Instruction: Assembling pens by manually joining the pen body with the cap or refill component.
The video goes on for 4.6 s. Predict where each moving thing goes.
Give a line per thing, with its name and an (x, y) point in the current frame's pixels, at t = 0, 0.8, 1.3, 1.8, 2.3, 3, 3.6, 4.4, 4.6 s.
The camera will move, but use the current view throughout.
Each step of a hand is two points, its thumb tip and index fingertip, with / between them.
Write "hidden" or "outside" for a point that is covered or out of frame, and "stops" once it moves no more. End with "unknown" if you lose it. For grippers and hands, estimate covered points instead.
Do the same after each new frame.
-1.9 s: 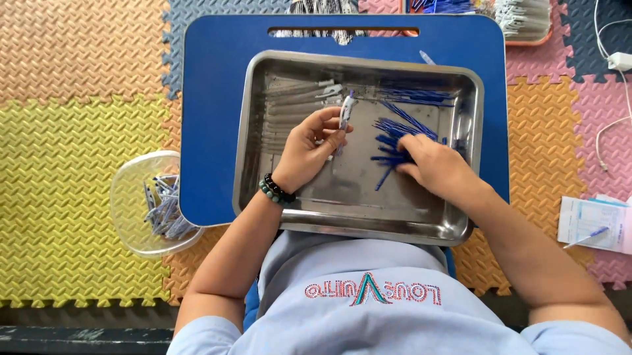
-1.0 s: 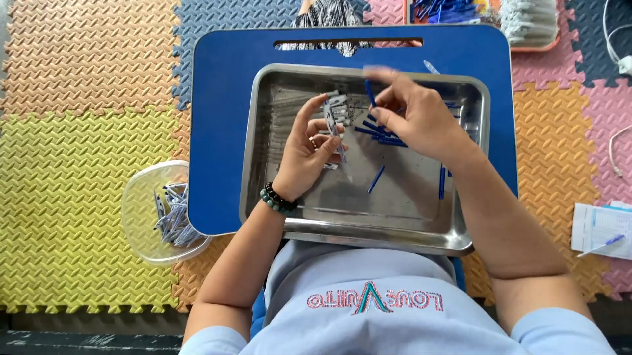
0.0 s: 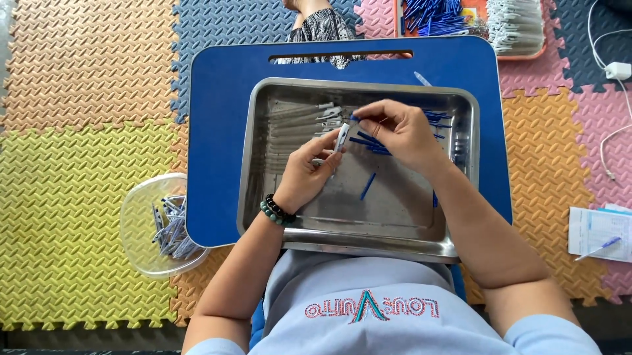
blue pen plunger tube: (354, 119) (364, 123) (364, 125) (368, 118) (366, 122) hidden hidden hidden hidden
left hand: (340, 156)/(341, 129) (343, 157)/(349, 138) (344, 157)/(349, 141) (340, 156)/(344, 147) (340, 156)/(345, 146) (341, 156)/(345, 147) (340, 159)/(344, 149) (200, 166)/(201, 157) (298, 171)/(304, 162)
right hand: (359, 121)/(356, 111) (371, 108)/(366, 96) (366, 118)/(365, 112) (373, 108)/(368, 109) (367, 116)/(364, 120) (365, 111)/(366, 122) (364, 109)/(368, 128) (353, 131)/(359, 128) (361, 128)/(363, 123)

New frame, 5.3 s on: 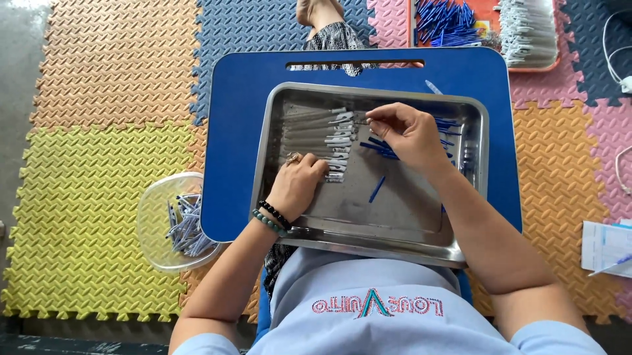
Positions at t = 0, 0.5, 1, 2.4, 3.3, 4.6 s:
pen barrel with white clip: (329, 177) (360, 144) (358, 148) (352, 150) (354, 158) (361, 158)
left hand: (320, 174)/(321, 171) (355, 153)/(360, 136) (355, 158)/(360, 142) (354, 158)/(351, 137) (359, 164)/(359, 141) (365, 168)/(366, 144)
right hand: (368, 123)/(367, 116) (367, 123)/(368, 116) (363, 131)/(364, 125) (395, 124)/(398, 122) (379, 133)/(379, 133) (392, 121)/(374, 92)

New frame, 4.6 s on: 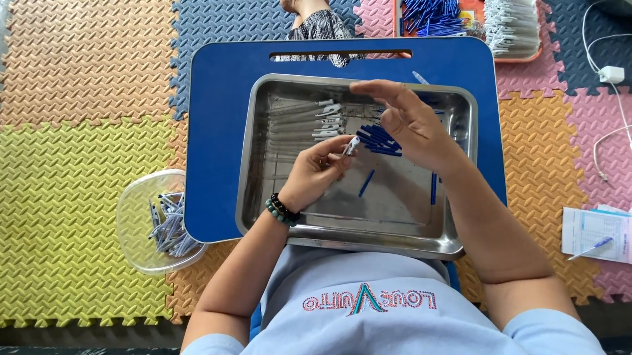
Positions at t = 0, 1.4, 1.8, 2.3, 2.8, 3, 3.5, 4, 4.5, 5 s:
pen barrel with white clip: (349, 151) (340, 164) (343, 166) (346, 167) (348, 167) (347, 166) (348, 152) stops
blue pen plunger tube: (366, 182) (360, 126) (361, 124) (363, 130) (362, 136) (363, 134) (367, 126) (366, 128) hidden hidden
left hand: (353, 161)/(354, 137) (346, 158)/(342, 125) (350, 162)/(348, 131) (352, 164)/(351, 137) (353, 169)/(354, 142) (351, 165)/(353, 140) (346, 159)/(348, 150) stops
right hand: (380, 112)/(360, 83) (363, 127)/(362, 123) (373, 114)/(370, 113) (370, 114)/(378, 109) (363, 124)/(367, 116) (366, 122)/(369, 116) (372, 113)/(373, 111) (370, 120)/(369, 118) (364, 124)/(366, 135) (362, 120)/(370, 140)

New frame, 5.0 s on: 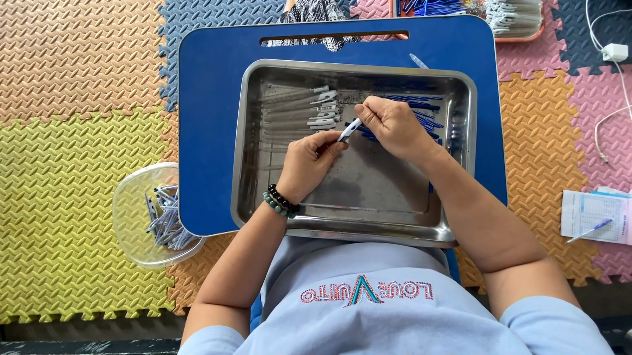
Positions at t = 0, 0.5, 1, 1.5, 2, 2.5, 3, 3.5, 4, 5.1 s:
pen barrel with white clip: (345, 136) (280, 114) hidden hidden hidden hidden hidden hidden hidden hidden
pen barrel with white clip: hidden (303, 165) (303, 165) (313, 158) (350, 122) (346, 127) (330, 122) (332, 123) (338, 125) (339, 135)
thin blue ink refill: hidden hidden hidden hidden hidden hidden hidden (384, 83) (366, 99) hidden
left hand: (340, 143)/(343, 136) (273, 134)/(276, 121) (160, 179)/(150, 164) (306, 167)/(311, 152) (350, 143)/(349, 120) (349, 144)/(346, 121) (339, 135)/(327, 99) (333, 128)/(330, 108) (337, 132)/(336, 111) (338, 128)/(329, 89)
right hand: (357, 106)/(366, 126) (362, 100)/(364, 101) (362, 104)/(369, 100) (366, 102)/(368, 94) (362, 96)/(365, 91) (355, 108)/(357, 107) (404, 115)/(407, 109) (392, 96)/(396, 94) (380, 94)/(380, 94) (427, 170)/(432, 161)

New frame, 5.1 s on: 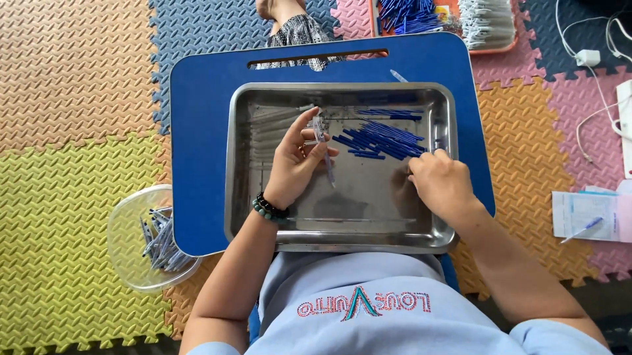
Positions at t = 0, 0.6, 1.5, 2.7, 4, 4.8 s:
pen barrel with white clip: (324, 150) (324, 148) (333, 159) (335, 142) (168, 178) hidden
blue pen plunger tube: hidden (409, 175) (345, 120) (348, 118) hidden hidden
left hand: (324, 142)/(313, 106) (324, 144)/(313, 109) (334, 162)/(336, 132) (329, 153)/(334, 144) (167, 194)/(164, 183) (284, 166)/(286, 166)
right hand: (414, 178)/(418, 169) (414, 182)/(411, 169) (345, 115)/(348, 102) (350, 106)/(347, 111) (359, 115)/(362, 115) (343, 121)/(338, 117)

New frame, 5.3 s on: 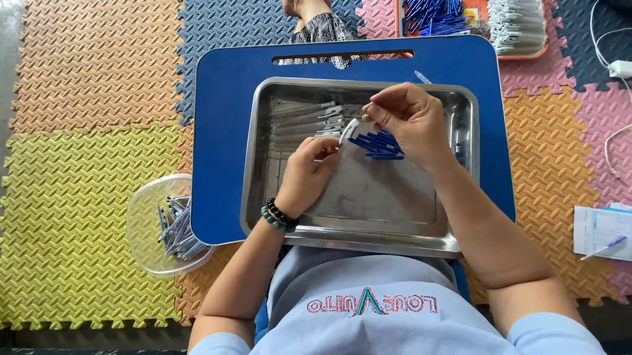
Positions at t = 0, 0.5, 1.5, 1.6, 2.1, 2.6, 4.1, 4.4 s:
pen barrel with white clip: (345, 137) (343, 139) (342, 144) (344, 143) (352, 151) (343, 144) (353, 151) (354, 151)
left hand: (338, 156)/(339, 144) (339, 157)/(339, 146) (338, 162)/(341, 147) (338, 162)/(341, 147) (343, 165)/(347, 152) (339, 161)/(342, 147) (346, 165)/(350, 155) (346, 166)/(349, 157)
right hand: (368, 110)/(372, 103) (393, 115)/(389, 111) (406, 125)/(404, 125) (407, 125)/(404, 125) (382, 116)/(369, 111) (392, 157)/(398, 154) (375, 127)/(373, 128) (372, 130)/(371, 133)

